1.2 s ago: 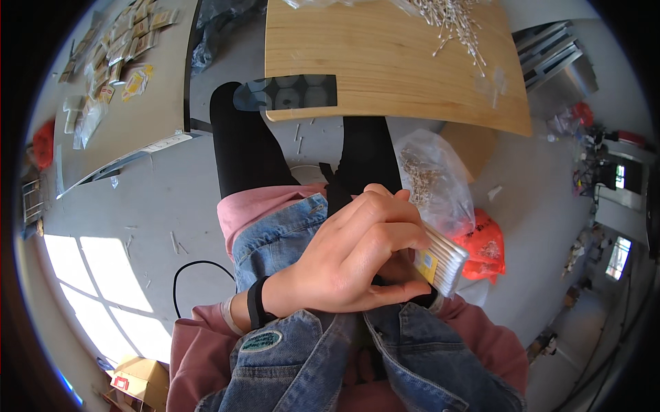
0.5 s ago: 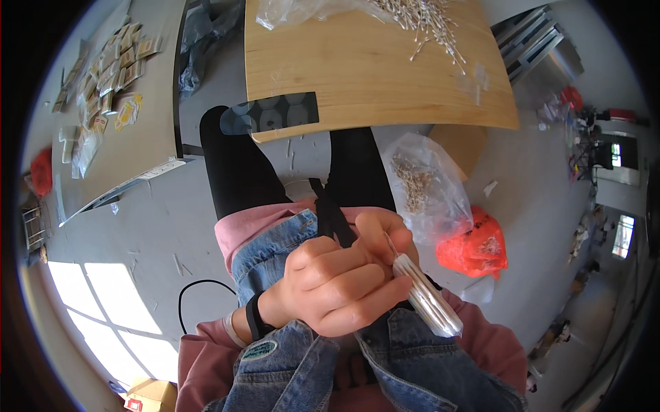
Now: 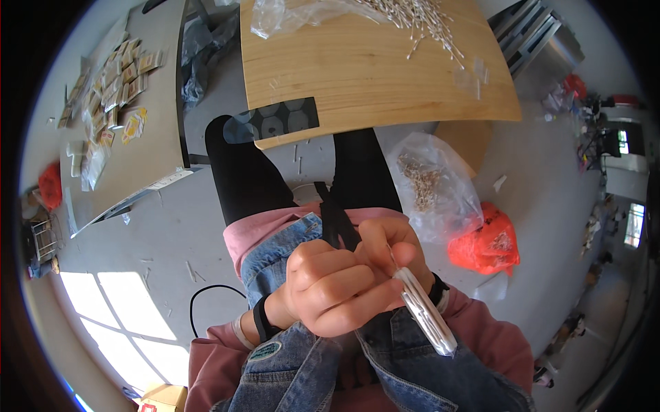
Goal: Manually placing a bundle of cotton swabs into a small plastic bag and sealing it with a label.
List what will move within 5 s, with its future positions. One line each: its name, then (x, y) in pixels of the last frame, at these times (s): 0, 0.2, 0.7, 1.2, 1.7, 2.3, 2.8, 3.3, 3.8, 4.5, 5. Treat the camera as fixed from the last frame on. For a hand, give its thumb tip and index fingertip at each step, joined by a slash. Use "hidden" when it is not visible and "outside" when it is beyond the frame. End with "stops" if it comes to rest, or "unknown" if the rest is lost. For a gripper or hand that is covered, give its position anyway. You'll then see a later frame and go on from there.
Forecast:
small clear bag of cotton swabs: (424, 310) (423, 309) (412, 306) (409, 294) (405, 286) (391, 266) (369, 212) (364, 187) (355, 162) (349, 149) (356, 143)
left hand: (393, 278)/(400, 282) (394, 282)/(398, 279) (389, 292)/(391, 278) (395, 295)/(397, 280) (399, 292)/(399, 270) (397, 279)/(390, 217) (386, 230)/(367, 154) (376, 214)/(340, 143) (364, 180)/(331, 122) (358, 165)/(337, 111) (365, 148)/(342, 100)
right hand: (415, 250)/(383, 265) (411, 249)/(380, 265) (407, 244)/(376, 262) (407, 234)/(373, 253) (394, 227)/(371, 248) (368, 199)/(356, 208) (378, 160)/(349, 174) (369, 142)/(346, 158) (359, 132)/(343, 147) (357, 124)/(341, 137) (384, 123)/(366, 137)

